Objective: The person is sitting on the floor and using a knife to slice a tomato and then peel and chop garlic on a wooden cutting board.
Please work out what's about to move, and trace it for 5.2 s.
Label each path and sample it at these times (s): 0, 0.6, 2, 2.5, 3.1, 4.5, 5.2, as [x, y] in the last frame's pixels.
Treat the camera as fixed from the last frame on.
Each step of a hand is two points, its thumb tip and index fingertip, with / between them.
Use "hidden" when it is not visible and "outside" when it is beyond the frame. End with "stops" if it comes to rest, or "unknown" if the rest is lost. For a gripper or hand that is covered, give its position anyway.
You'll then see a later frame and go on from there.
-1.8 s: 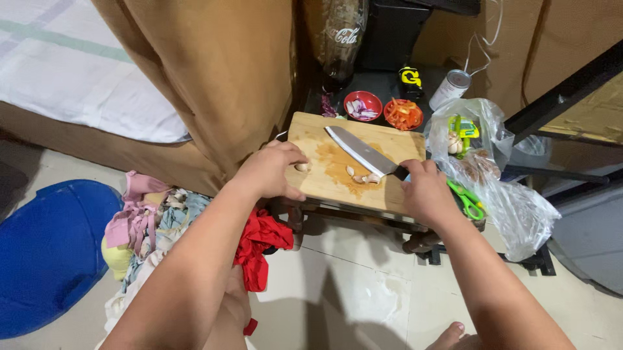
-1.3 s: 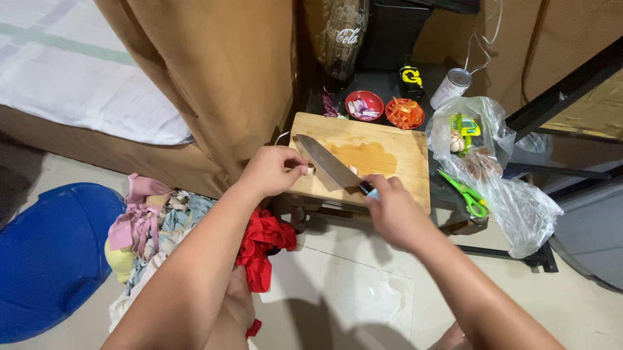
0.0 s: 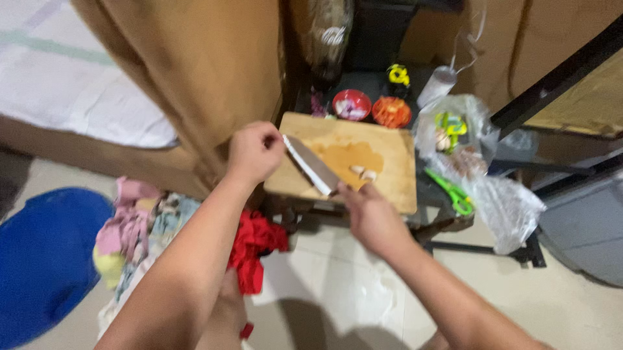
kitchen knife with light blue handle: [323, 177] [323, 182] [323, 177] [321, 174] [308, 167] [325, 176] [314, 189]
garlic clove: [366, 175] [366, 175] [366, 175] [366, 175] hidden [297, 173] hidden
left hand: [282, 138]/[281, 138] [329, 125]/[322, 115] [432, 181]/[434, 179] [433, 155]/[436, 152] [394, 106]/[392, 104] [292, 179]/[297, 161] [330, 120]/[320, 104]
right hand: [350, 204]/[339, 183] [350, 213]/[335, 187] [343, 225]/[339, 184] [340, 209]/[337, 198] [350, 220]/[344, 206] [345, 203]/[337, 181] [340, 213]/[322, 190]

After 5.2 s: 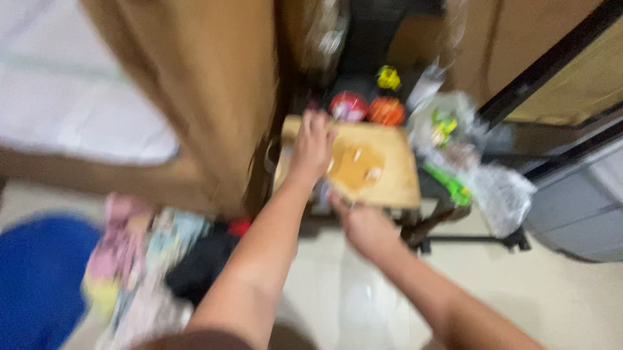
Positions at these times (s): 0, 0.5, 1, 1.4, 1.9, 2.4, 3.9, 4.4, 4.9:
kitchen knife with light blue handle: [322, 192] [322, 191] [344, 182] [324, 172] [345, 185] [338, 187] [368, 171] [367, 171] [361, 146]
garlic clove: [374, 174] [374, 174] [374, 174] [374, 175] [318, 174] hidden [327, 173] [325, 172] [334, 169]
left hand: [335, 127]/[325, 113] [338, 121]/[327, 111] [342, 125]/[346, 121] [368, 181]/[377, 170] [316, 178]/[312, 164] [294, 163]/[290, 139] [318, 175]/[313, 164] [329, 178]/[326, 170] [333, 174]/[332, 168]
right hand: [349, 214]/[330, 193] [342, 221]/[331, 201] [354, 213]/[349, 183] [357, 218]/[344, 194] [355, 210]/[353, 183] [350, 208]/[343, 189] [384, 193]/[385, 173] [366, 179]/[361, 165] [343, 179]/[344, 168]

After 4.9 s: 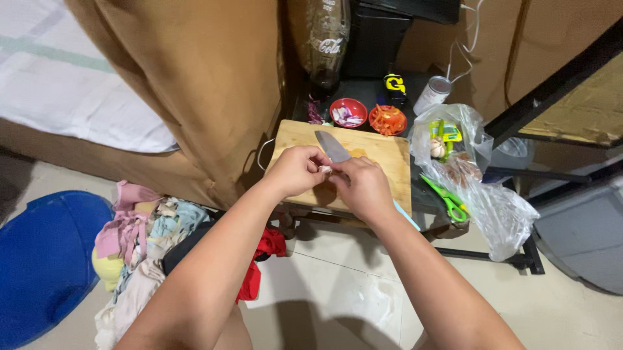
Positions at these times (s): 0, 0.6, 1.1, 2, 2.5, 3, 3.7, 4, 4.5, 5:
garlic clove: [326, 169] [331, 163] [337, 162] [337, 162] [340, 164] [339, 168] [340, 160] stops
left hand: [325, 174]/[325, 168] [331, 176]/[329, 163] [333, 173]/[336, 154] [327, 158]/[328, 154] [329, 160]/[325, 147] [333, 163]/[332, 143] [340, 164]/[337, 147] [342, 163]/[336, 146] stops
right hand: [333, 180]/[334, 169] [340, 165]/[343, 163] [345, 162]/[342, 166] [348, 167]/[343, 160] [352, 163]/[343, 156] [344, 166]/[346, 163] [348, 158]/[348, 158] [344, 166]/[345, 158] [350, 163]/[366, 152] [348, 160]/[359, 154]

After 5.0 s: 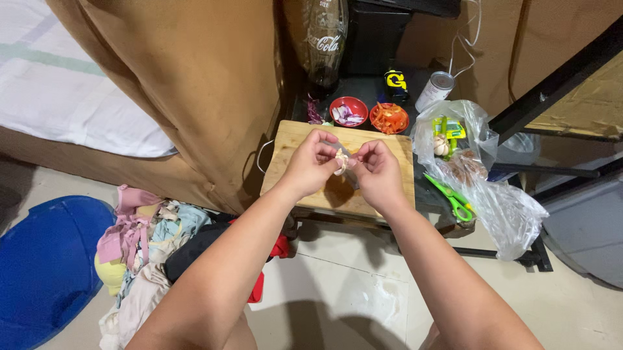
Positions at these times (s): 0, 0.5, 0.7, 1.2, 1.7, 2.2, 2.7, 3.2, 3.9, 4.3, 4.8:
garlic clove: [342, 160] [339, 158] [340, 162] [346, 164] [340, 160] [319, 160] hidden hidden hidden hidden hidden
small garlic clove: hidden hidden hidden hidden hidden hidden hidden [318, 160] [328, 159] stops
left hand: [342, 162]/[335, 141] [335, 159]/[332, 142] [339, 167]/[335, 144] [345, 162]/[336, 146] [336, 154]/[332, 144] [319, 161]/[318, 150] [315, 160]/[313, 152] [317, 169]/[318, 158] [328, 158]/[324, 162] [325, 161]/[326, 161] [319, 156]/[315, 143]
right hand: [349, 161]/[360, 154] [352, 159]/[358, 151] [349, 162]/[345, 151] [354, 157]/[355, 157] [347, 164]/[346, 158] [359, 154]/[364, 150] [333, 115]/[329, 107] [336, 168]/[323, 157] [339, 165]/[339, 157] [332, 168]/[335, 157] [337, 169]/[337, 163]

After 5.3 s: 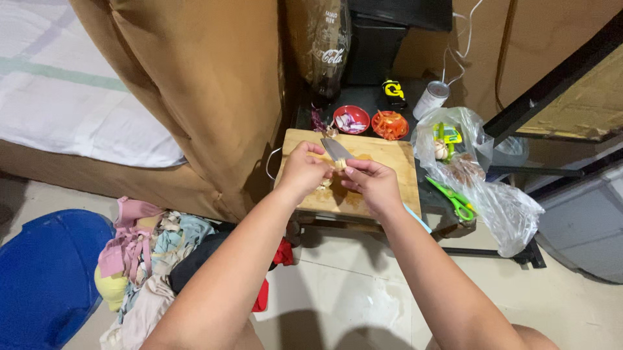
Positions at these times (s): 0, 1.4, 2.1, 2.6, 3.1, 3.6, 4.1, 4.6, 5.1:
left hand: [328, 166]/[323, 153] [337, 160]/[334, 164] [323, 151]/[322, 152] [316, 131]/[313, 130] [326, 133]/[325, 129] [338, 162]/[334, 157] [334, 164]/[331, 160] [332, 161]/[329, 159] [315, 141]/[313, 137]

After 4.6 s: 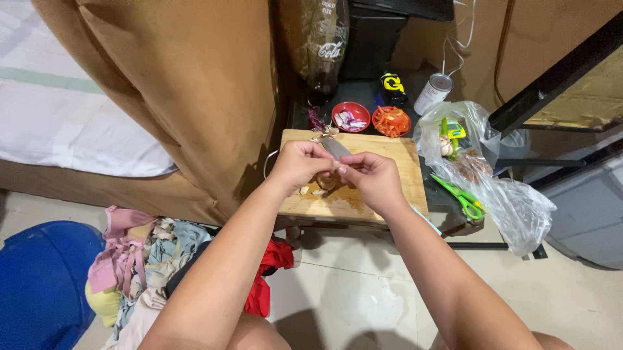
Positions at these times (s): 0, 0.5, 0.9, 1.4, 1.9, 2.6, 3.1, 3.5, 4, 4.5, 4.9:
garlic clove: [327, 181] [327, 181] [326, 179] [333, 176] [331, 173] [338, 172] [333, 174] [338, 169] [340, 173] [333, 169] [341, 166]
small garlic clove: [337, 165] [347, 175] hidden hidden hidden hidden hidden hidden hidden hidden hidden
left hand: [332, 164]/[329, 162] [314, 144]/[312, 139] [322, 151]/[329, 146] [328, 174]/[326, 171] [313, 159]/[315, 158] [336, 167]/[335, 166] [333, 163]/[329, 169] [337, 168]/[335, 175] [335, 171]/[334, 169] [331, 170]/[330, 172] [336, 163]/[336, 157]
right hand: [341, 169]/[341, 162] [346, 178]/[349, 171] [331, 191]/[334, 181] [338, 181]/[344, 175] [338, 176]/[339, 171] [345, 169]/[342, 164] [340, 175]/[338, 166] [343, 175]/[343, 169] [345, 174]/[349, 166] [340, 173]/[353, 152] [343, 168]/[353, 155]

